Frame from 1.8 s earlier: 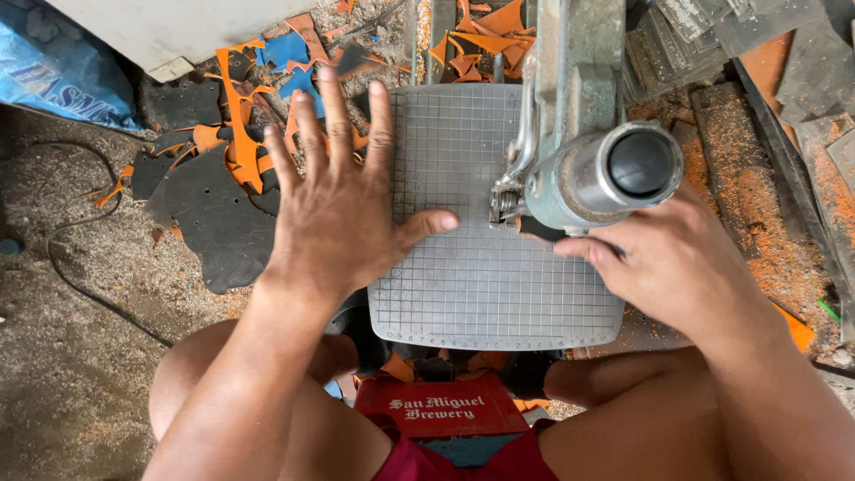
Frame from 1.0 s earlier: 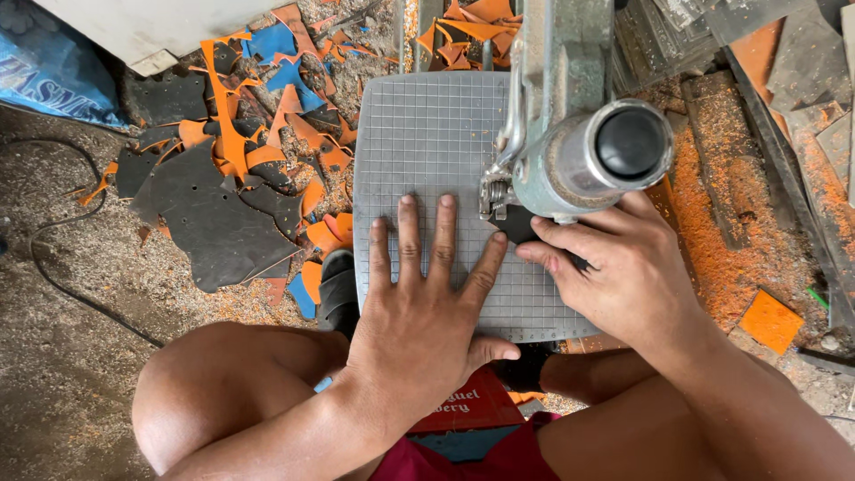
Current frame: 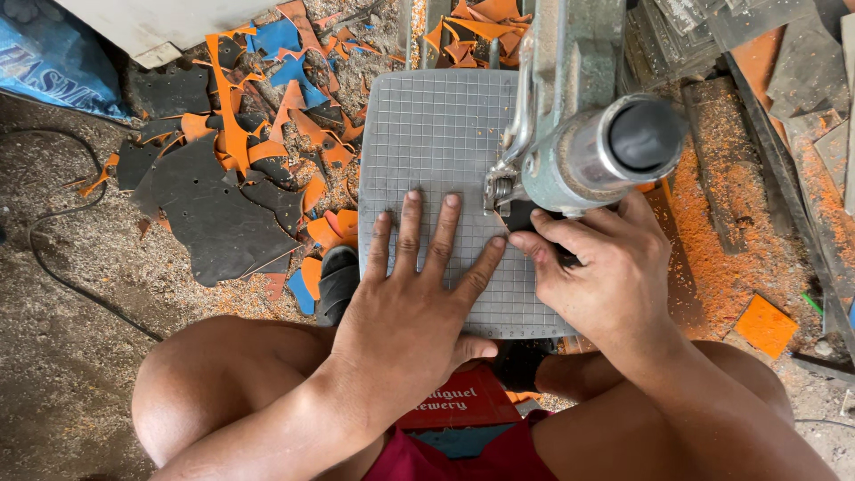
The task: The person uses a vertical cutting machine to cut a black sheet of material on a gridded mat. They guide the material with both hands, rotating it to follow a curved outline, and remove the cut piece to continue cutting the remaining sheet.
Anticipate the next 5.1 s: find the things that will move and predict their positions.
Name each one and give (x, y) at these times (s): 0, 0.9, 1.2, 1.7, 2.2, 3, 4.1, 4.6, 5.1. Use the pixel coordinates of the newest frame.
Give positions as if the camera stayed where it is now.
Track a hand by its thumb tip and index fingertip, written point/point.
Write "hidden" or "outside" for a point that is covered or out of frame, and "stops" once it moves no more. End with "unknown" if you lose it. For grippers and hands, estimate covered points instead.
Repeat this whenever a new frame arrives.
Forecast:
small black rubber piece: (537, 226) (533, 230) (551, 235) hidden hidden hidden hidden hidden hidden
large black sheet with orange underside: (214, 210) (214, 210) (214, 210) (214, 210) (214, 210) (95, 195) (400, 257) (614, 282) (654, 208)
left hand: (496, 353)/(502, 232) (492, 348)/(496, 233) (460, 345)/(463, 243) (250, 220)/(229, 206) (251, 258)/(204, 250) (265, 256)/(203, 270) (151, 338)/(136, 316) (410, 375)/(421, 337) (453, 317)/(454, 259)
right hand: (523, 239)/(536, 214) (499, 226)/(523, 205) (531, 264)/(555, 235) (603, 360)/(602, 316) (578, 338)/(578, 323) (301, 267)/(305, 250) (500, 233)/(529, 186) (748, 242)/(774, 217) (591, 268)/(626, 200)

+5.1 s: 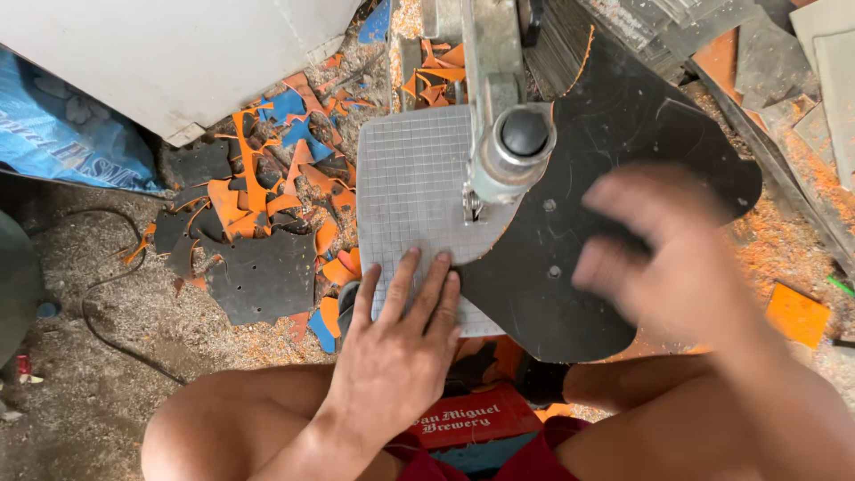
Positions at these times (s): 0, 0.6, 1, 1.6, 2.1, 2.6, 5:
large black sheet with orange underside: (608, 200) (590, 131) (585, 118) (591, 107) (598, 108) (612, 120) (670, 185)
left hand: (457, 328)/(451, 275) (449, 272)/(464, 253) (452, 267)/(465, 246) (445, 264)/(464, 246) (442, 238)/(448, 233) (451, 219)/(448, 212) unknown
right hand: (579, 268)/(601, 202) (552, 301)/(536, 201) (563, 288)/(540, 178) (564, 282)/(555, 188) (542, 283)/(558, 183) (525, 278)/(553, 190) outside

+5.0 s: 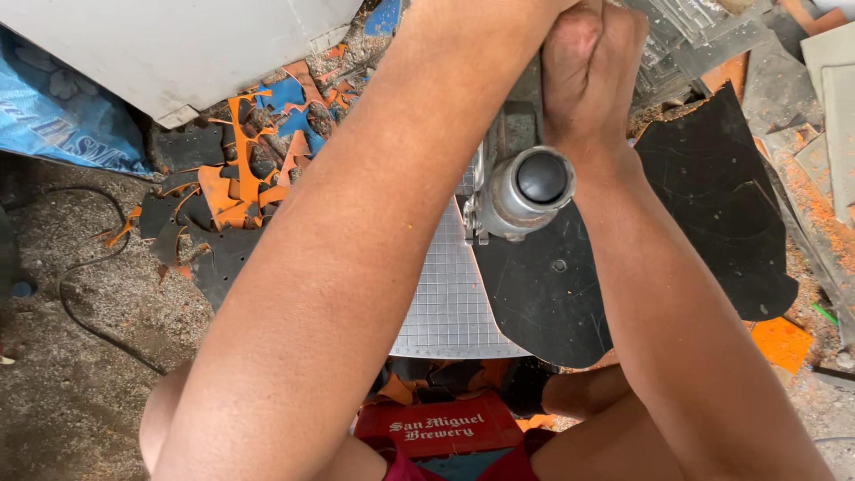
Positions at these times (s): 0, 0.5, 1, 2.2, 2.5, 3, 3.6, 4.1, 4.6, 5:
large black sheet with orange underside: (681, 214) (681, 214) (638, 231) (622, 258) (618, 270) (592, 354) (522, 373) (530, 373) (533, 367) (517, 359)
right hand: outside/(554, 5) outside/(554, 10) (591, 353)/(563, 239) (608, 299)/(598, 197) (599, 294)/(599, 210) (603, 379)/(600, 293) (553, 422)/(555, 357) (560, 395)/(560, 352) (560, 356)/(547, 318) (550, 339)/(534, 297)

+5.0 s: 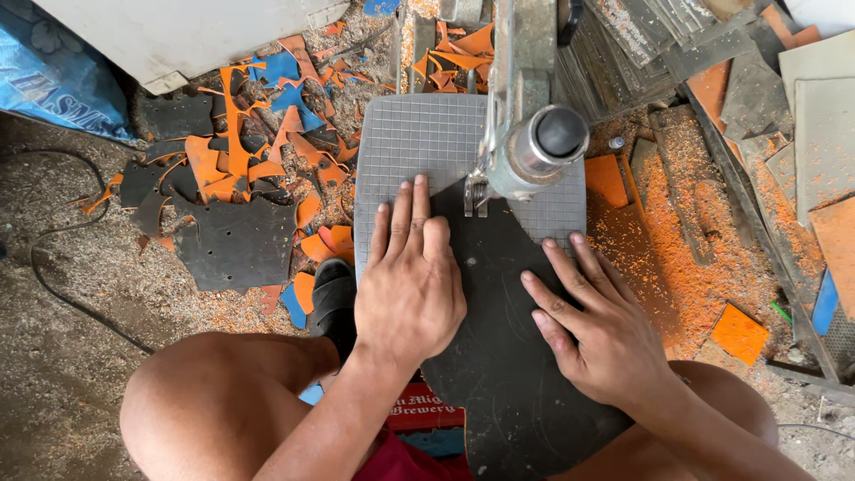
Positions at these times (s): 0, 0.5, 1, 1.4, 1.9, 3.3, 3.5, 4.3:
large black sheet with orange underside: (505, 334) (495, 330) (488, 319) (477, 311) (464, 294) (426, 284) (403, 249) (381, 221)
left hand: (446, 254)/(434, 222) (437, 225)/(429, 182) (434, 200)/(428, 153) (434, 183)/(430, 131) (439, 146)/(443, 94) unknown
right hand: (536, 318)/(523, 277) (523, 298)/(514, 256) (517, 277)/(511, 234) (513, 266)/(509, 221) (509, 257)/(499, 217) (493, 231)/(506, 179) (508, 226)/(502, 175) (530, 226)/(523, 204)

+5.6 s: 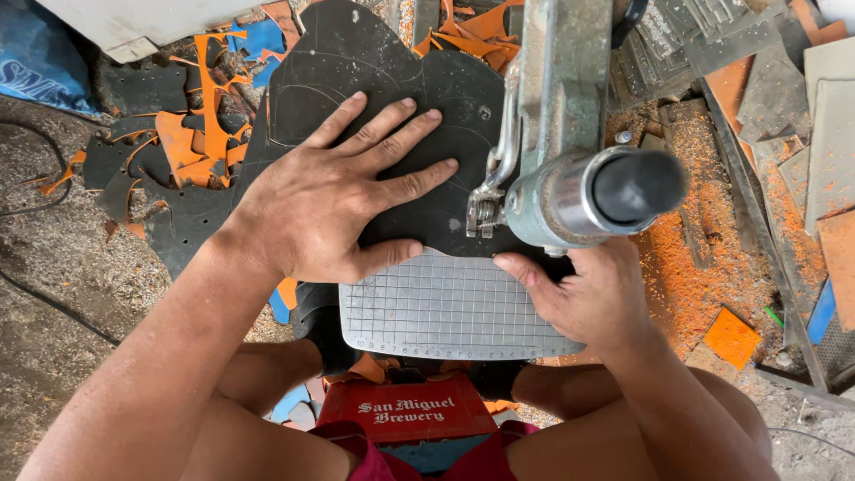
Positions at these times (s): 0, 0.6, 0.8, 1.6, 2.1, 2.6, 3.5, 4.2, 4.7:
large black sheet with orange underside: (374, 140) (379, 119) (379, 113) (380, 89) (384, 95) (338, 173) (524, 281) (525, 292) (533, 287)
left hand: (420, 256)/(450, 166) (422, 238)/(455, 143) (422, 233)/(453, 138) (433, 194)/(452, 116) (434, 184)/(440, 101) (413, 253)/(392, 173) (415, 275)/(411, 241) (441, 247)/(412, 158) (452, 243)/(419, 157)
right hand: (500, 262)/(522, 228) (502, 252)/(522, 210) (502, 250)/(522, 218) (547, 209)/(544, 181) (606, 169)/(589, 141) (504, 350)/(498, 320) (489, 320)/(539, 235) (488, 332)/(541, 244) (510, 310)/(547, 231)

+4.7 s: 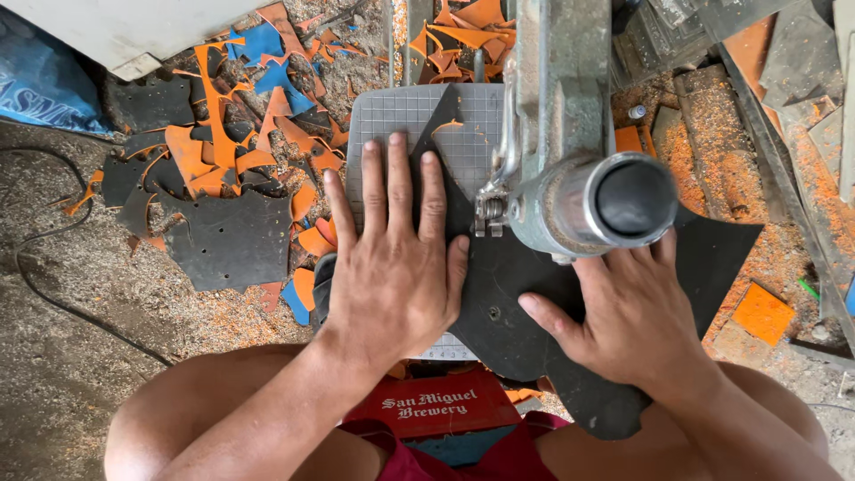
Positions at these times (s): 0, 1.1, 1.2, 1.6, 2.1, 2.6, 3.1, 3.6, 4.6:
large black sheet with orange underside: (548, 281) (519, 283) (519, 282) (531, 269) (546, 256) (540, 246) (524, 218) (482, 159) (460, 157)
left hand: (462, 240)/(422, 155) (466, 171)/(484, 100) (463, 170)/(480, 96) (451, 164)/(451, 88) (438, 165)/(411, 93) (441, 179)/(399, 106) (447, 182)/(405, 112) (456, 248)/(410, 161) (446, 244)/(433, 165)
right hand: (525, 305)/(559, 221) (495, 357)/(529, 271) (500, 350)/(531, 265) (534, 303)/(541, 231) (581, 224)/(575, 207) (567, 147)/(577, 40) (534, 216)/(534, 175) (521, 180)/(504, 148) (490, 118)/(492, 52)

